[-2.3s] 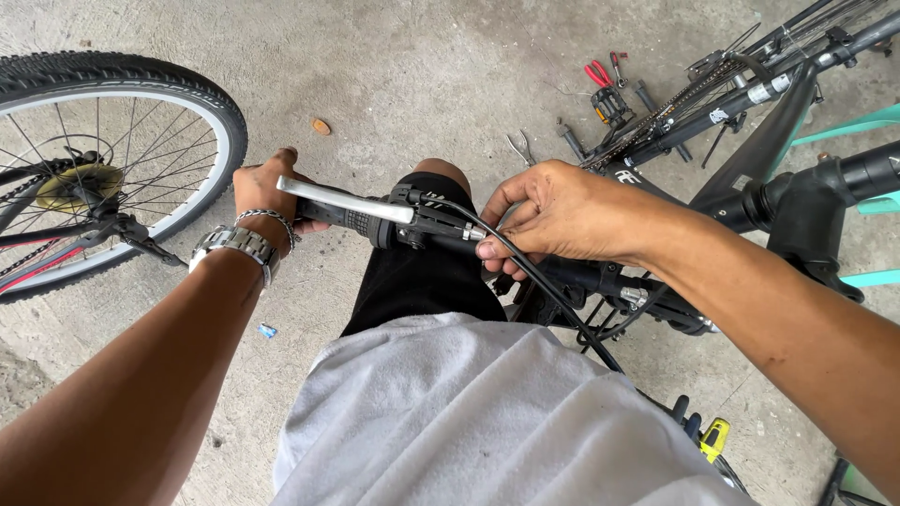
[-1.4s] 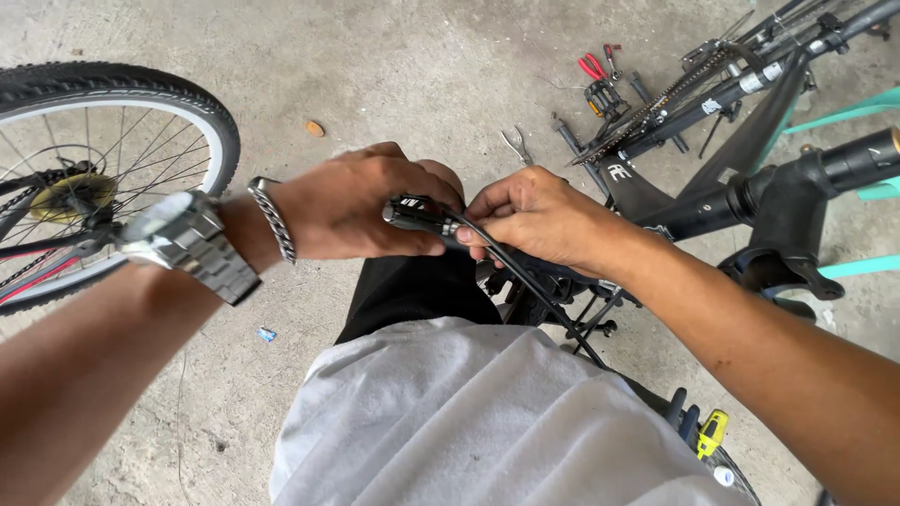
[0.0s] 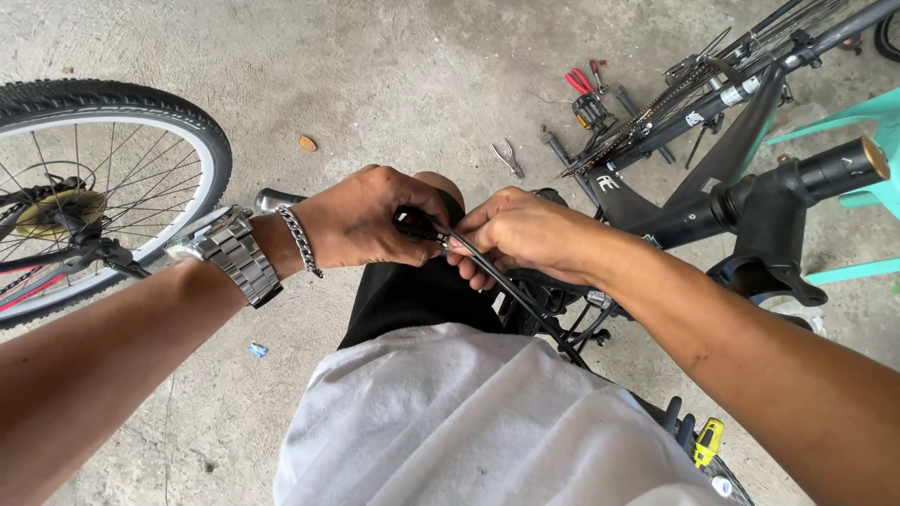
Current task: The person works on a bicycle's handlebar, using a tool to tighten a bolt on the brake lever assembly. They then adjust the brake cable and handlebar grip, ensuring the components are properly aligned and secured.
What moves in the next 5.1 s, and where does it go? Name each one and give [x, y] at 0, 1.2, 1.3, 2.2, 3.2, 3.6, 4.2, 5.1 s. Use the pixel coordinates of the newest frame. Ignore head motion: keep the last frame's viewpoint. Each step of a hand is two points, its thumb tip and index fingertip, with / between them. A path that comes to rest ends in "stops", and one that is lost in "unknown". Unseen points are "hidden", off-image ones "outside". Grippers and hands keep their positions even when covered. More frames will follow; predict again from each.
black bicycle handlebar with grips and brake levers: [548, 275] [547, 270] [549, 272] [566, 273] [536, 268] [545, 262] [565, 252] [557, 259]
black brake cable: [517, 291] [536, 289] [536, 284] [545, 276] [536, 275] [542, 268] [543, 271] [570, 276]
left hand: [441, 255]/[449, 235] [449, 258]/[456, 238] [451, 259]/[459, 238] [425, 283]/[439, 207] [457, 277]/[438, 234] [477, 257]/[472, 235] [491, 261]/[478, 259] [431, 250]/[391, 250]
right hand: [451, 246]/[440, 258] [482, 257]/[475, 274] [485, 258]/[480, 275] [493, 251]/[497, 275] [498, 243]/[509, 265] [496, 236]/[514, 255] [508, 236]/[527, 273] [495, 229]/[499, 272]

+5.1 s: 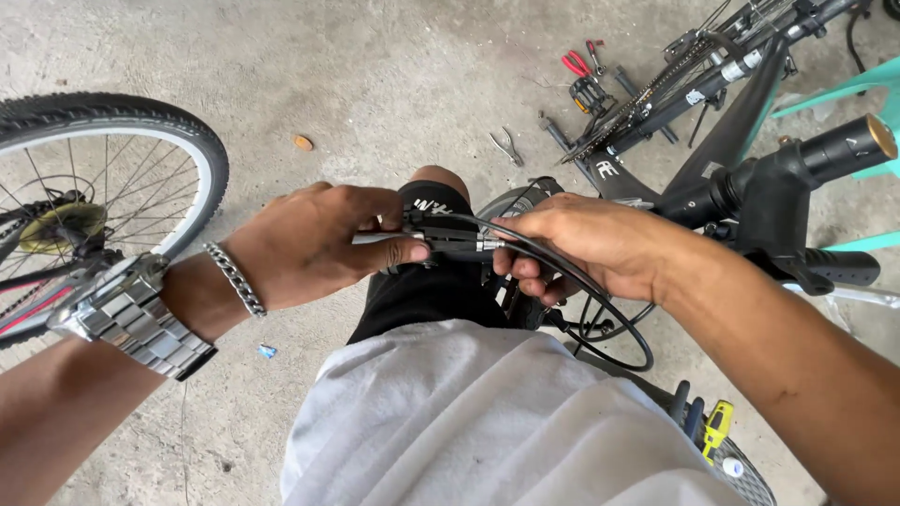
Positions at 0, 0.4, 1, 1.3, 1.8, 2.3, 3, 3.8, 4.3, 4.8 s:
black bicycle handlebar with grips and brake levers: [555, 254] [557, 256] [557, 258] [552, 259] [549, 263] [552, 262] [556, 268] [557, 270] [553, 269] [529, 257]
black brake cable: [570, 271] [564, 272] [565, 270] [563, 273] [558, 275] [561, 275] [558, 276] [554, 283] [550, 281] [554, 259]
left hand: [427, 252]/[387, 254] [427, 252]/[389, 253] [424, 255]/[386, 257] [423, 256]/[382, 258] [422, 262]/[378, 259] [422, 264]/[380, 270] [423, 264]/[381, 266] [423, 270]/[375, 271] [419, 267]/[378, 264] [464, 242]/[470, 236]
right hand: [492, 226]/[498, 270] [480, 239]/[481, 272] [486, 240]/[495, 266] [487, 256]/[494, 266] [494, 249]/[504, 261] [476, 247]/[492, 265] [476, 257]/[489, 281] [478, 273]/[496, 294] [512, 254]/[489, 282] [485, 241]/[474, 262]

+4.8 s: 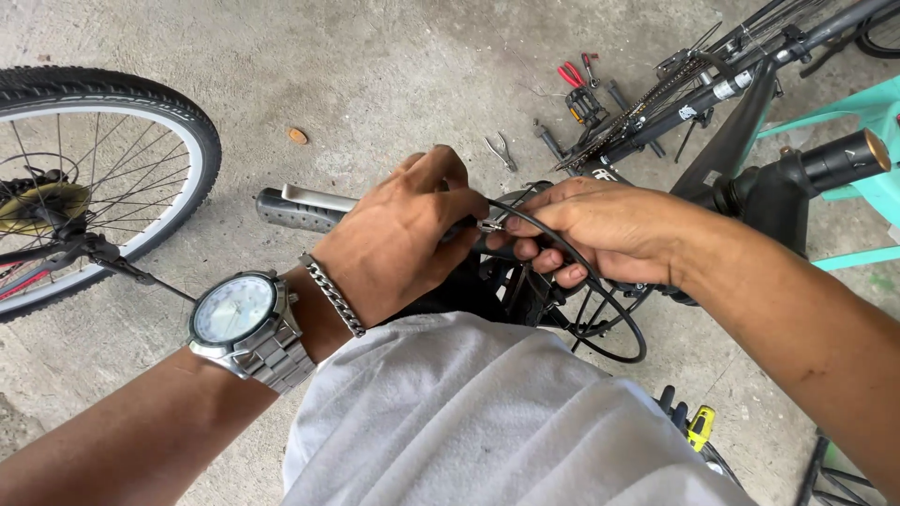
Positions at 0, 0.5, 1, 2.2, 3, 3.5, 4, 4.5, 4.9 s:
black bicycle handlebar with grips and brake levers: [541, 249] [540, 252] [544, 254] [547, 249] [566, 246] [584, 239] [573, 246] [566, 250] [556, 253]
black brake cable: [565, 253] [564, 248] [566, 252] [568, 250] [561, 252] [578, 252] [583, 246] [576, 249] [569, 271]
left hand: [481, 231]/[485, 226] [479, 231]/[470, 233] [476, 230]/[486, 224] [487, 234]/[502, 218] [487, 234]/[492, 224] [494, 228]/[496, 218] [393, 223]/[390, 155] [426, 260]/[420, 213] [421, 267]/[428, 199]
right hand: [498, 233]/[485, 253] [499, 232]/[497, 243] [479, 223]/[490, 235] [491, 227]/[495, 245] [506, 225]/[496, 248] [526, 214]/[508, 237] [527, 216]/[506, 240] [534, 207]/[491, 247] [487, 228]/[488, 261]

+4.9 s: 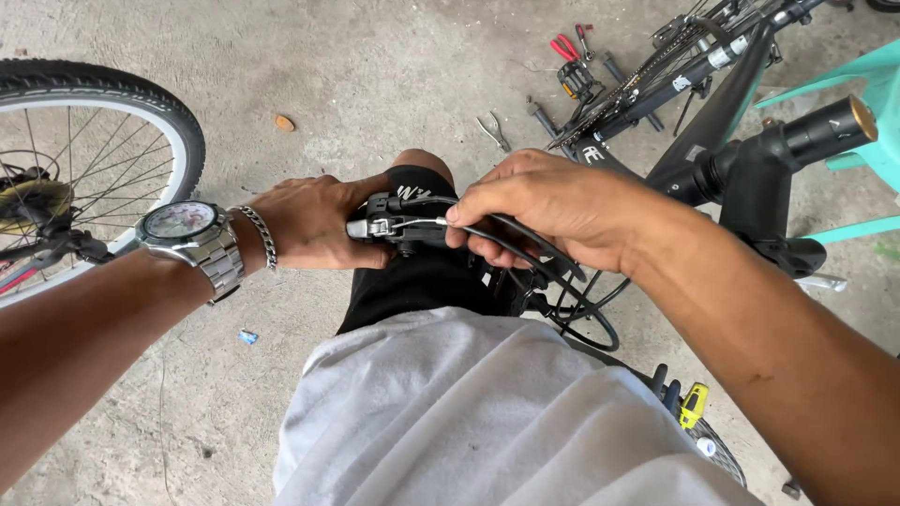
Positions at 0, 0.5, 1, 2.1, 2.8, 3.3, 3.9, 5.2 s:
black bicycle handlebar with grips and brake levers: [527, 242] [525, 240] [516, 246] [496, 247] [486, 237] [478, 231] [473, 227] [551, 247]
black brake cable: [534, 261] [450, 236] [438, 227] [418, 239] [414, 238] [421, 204] [403, 251] [620, 377]
left hand: [390, 260]/[400, 189] [383, 268]/[382, 198] [371, 243]/[375, 219] [365, 251]/[381, 231] [363, 260]/[381, 243] [355, 246]/[373, 224] [347, 245]/[362, 221] [388, 191]/[322, 232]
right hand: [448, 219]/[452, 254] [417, 264]/[410, 250] [416, 221]/[406, 221] [382, 238]/[393, 248] [380, 249]/[429, 253] [378, 222]/[375, 233] [384, 284]/[385, 275] outside

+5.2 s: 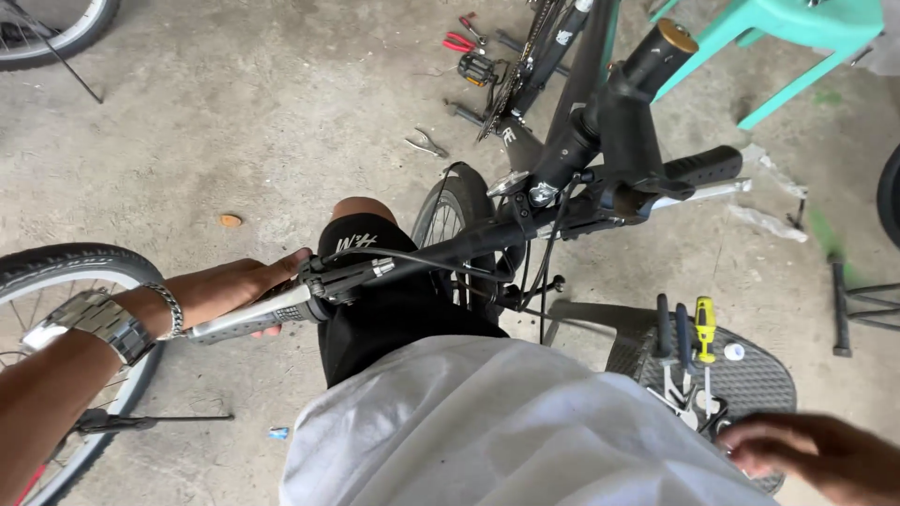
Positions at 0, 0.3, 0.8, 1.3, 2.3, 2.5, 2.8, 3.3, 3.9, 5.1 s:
black bicycle handlebar with grips and brake levers: [485, 236] [475, 238] [451, 260] [437, 293] [405, 381] [411, 374] [426, 367] [444, 341] [471, 330] hidden
black brake cable: [598, 326] [570, 323] [570, 323] [570, 323] hidden hidden hidden hidden hidden hidden
curved black shifter cover: [321, 267] [321, 267] [321, 267] [344, 333] [357, 337] [365, 330] [360, 295] [347, 266] [366, 272] [320, 143]
left hand: [312, 254]/[268, 319] [296, 254]/[281, 325] [287, 295]/[312, 329] [295, 342]/[304, 386] [256, 327]/[204, 372] [268, 318]/[209, 359] [272, 322]/[220, 355] [280, 304]/[256, 323] [303, 311]/[276, 364] unknown
right hand: [741, 451]/[716, 446] [793, 255]/[769, 241] [482, 227]/[462, 226] [375, 326]/[403, 336] [308, 430]/[360, 392] [309, 418]/[399, 390] [331, 331]/[397, 358] [314, 283]/[331, 289] [360, 273]/[389, 295] [339, 192]/[367, 242]

